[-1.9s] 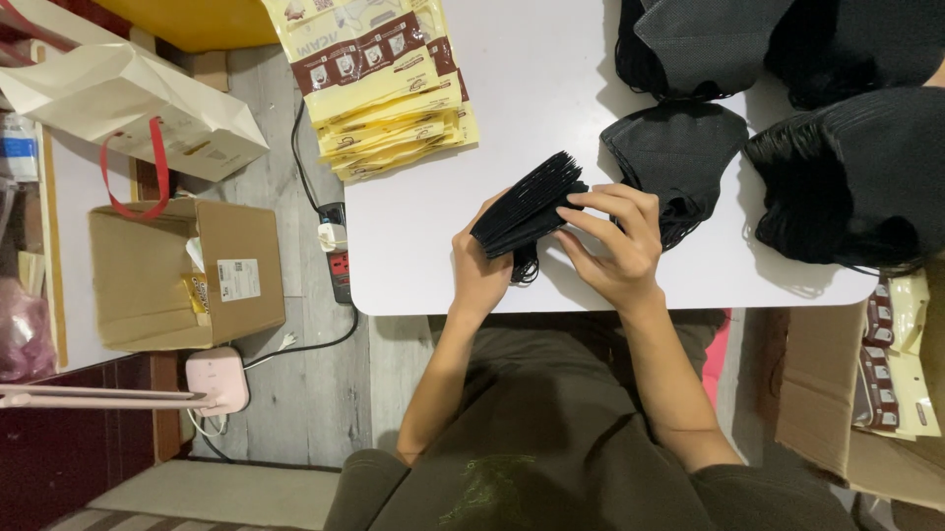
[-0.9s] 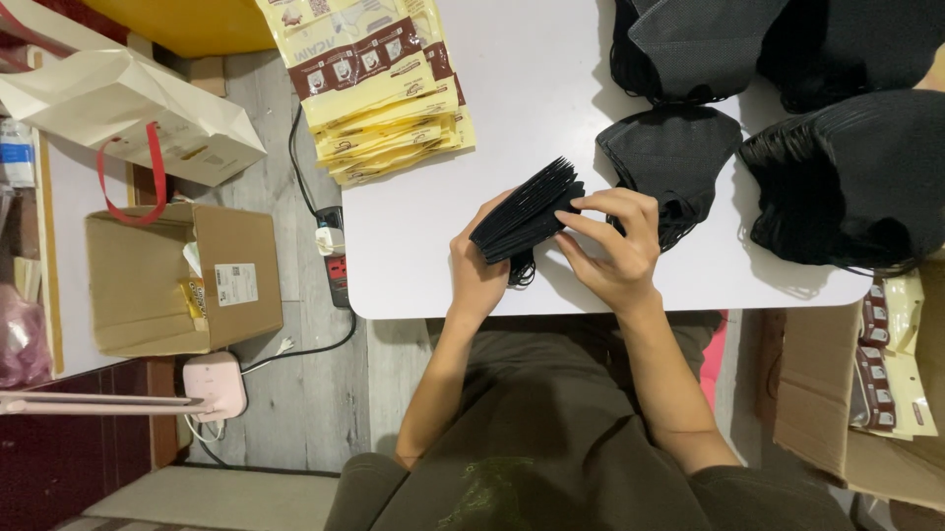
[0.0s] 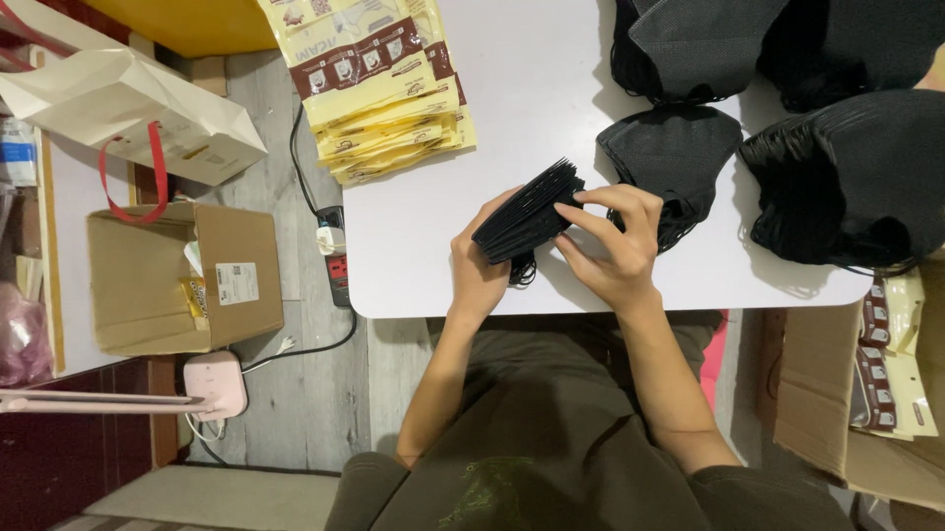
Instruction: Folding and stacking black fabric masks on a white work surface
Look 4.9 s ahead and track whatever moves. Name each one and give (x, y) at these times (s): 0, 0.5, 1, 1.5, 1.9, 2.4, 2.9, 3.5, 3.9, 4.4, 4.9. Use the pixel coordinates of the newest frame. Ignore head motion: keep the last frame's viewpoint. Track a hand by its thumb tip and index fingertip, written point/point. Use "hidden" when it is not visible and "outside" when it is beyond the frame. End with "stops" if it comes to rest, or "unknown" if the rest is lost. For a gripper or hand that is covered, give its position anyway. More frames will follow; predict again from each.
bundle of black masks: (526, 215) (527, 219) (527, 218) (528, 220) (528, 220) (529, 221) (526, 220) (525, 223) (530, 224) (547, 239) (546, 225)
left hand: (517, 222)/(524, 191) (525, 225)/(526, 189) (523, 225)/(524, 190) (528, 225)/(525, 189) (523, 227)/(524, 188) (530, 226)/(527, 189) (525, 225)/(524, 189) (528, 227)/(525, 190) (531, 224)/(528, 189) (550, 256)/(556, 245) (565, 247)/(551, 222)
right hand: (554, 226)/(558, 207) (554, 224)/(559, 199) (554, 224)/(558, 206) (554, 227)/(559, 198) (554, 228)/(560, 206) (551, 227)/(558, 195) (548, 230)/(555, 203) (548, 234)/(553, 219) (553, 229)/(569, 197) (542, 246)/(579, 195) (655, 186)/(670, 166)

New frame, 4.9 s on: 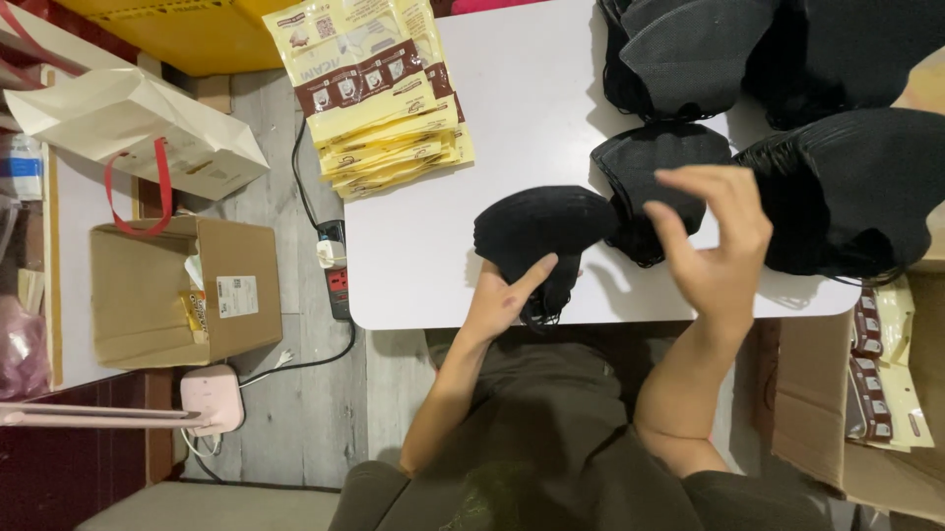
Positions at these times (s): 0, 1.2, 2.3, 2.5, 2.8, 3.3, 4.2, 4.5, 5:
single black fabric mask: (660, 162) (658, 174) (661, 181) (662, 184) (667, 194) (682, 202) (704, 215) (697, 218) (689, 219)
right hand: (647, 197)/(661, 178) (661, 173)/(688, 134) (678, 171)/(694, 154) (686, 172)/(695, 162) (696, 179)/(702, 173) (738, 187)/(740, 191) (778, 200)/(780, 206) (770, 199)/(774, 205) (756, 200)/(761, 204)

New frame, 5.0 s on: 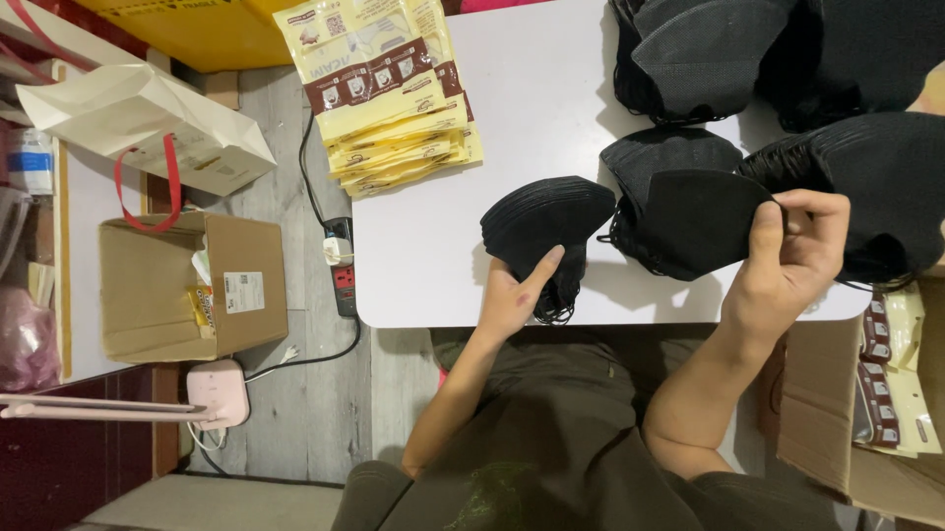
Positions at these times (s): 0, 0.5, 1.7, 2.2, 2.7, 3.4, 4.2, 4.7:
single black fabric mask: (703, 221) (692, 222) (564, 315) (570, 297) (594, 343) (586, 302) (554, 252) (550, 251)
left hand: (557, 250)/(555, 234) (558, 249)/(555, 233) (580, 255)/(565, 242) (566, 244)/(552, 233) (581, 264)/(566, 236) (560, 253)/(549, 234) (553, 268)/(540, 240) (546, 275)/(535, 244)
right hand: (772, 202)/(778, 206) (767, 200)/(770, 206) (597, 289)/(585, 284) (611, 272)/(599, 269) (639, 300)/(630, 299) (631, 272)/(624, 267) (589, 222)/(608, 223) (592, 213)/(617, 222)

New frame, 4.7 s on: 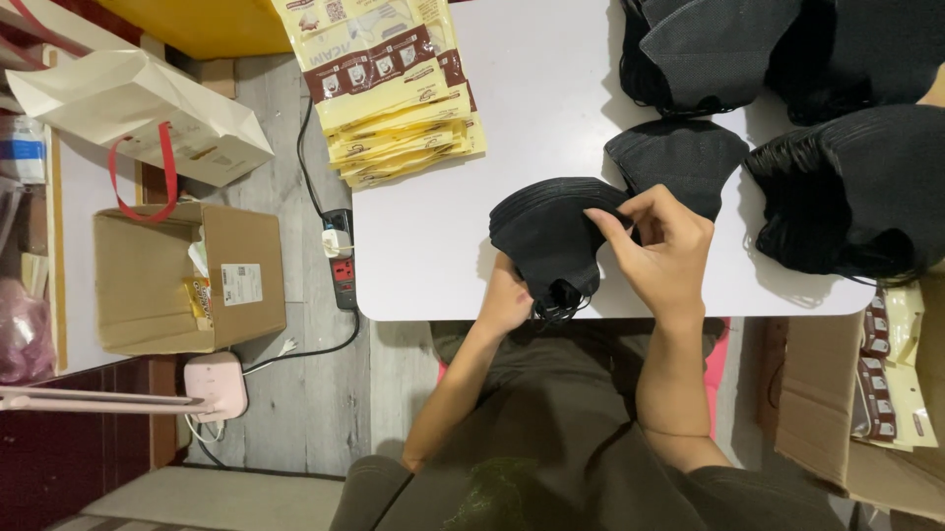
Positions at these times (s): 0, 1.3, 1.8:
bundle of black masks: (552, 232) (571, 285) (559, 245)
left hand: (547, 269)/(536, 238) (562, 311)/(562, 240) (568, 268)/(553, 227)
right hand: (595, 207)/(621, 216) (580, 276)/(603, 221) (546, 275)/(569, 209)

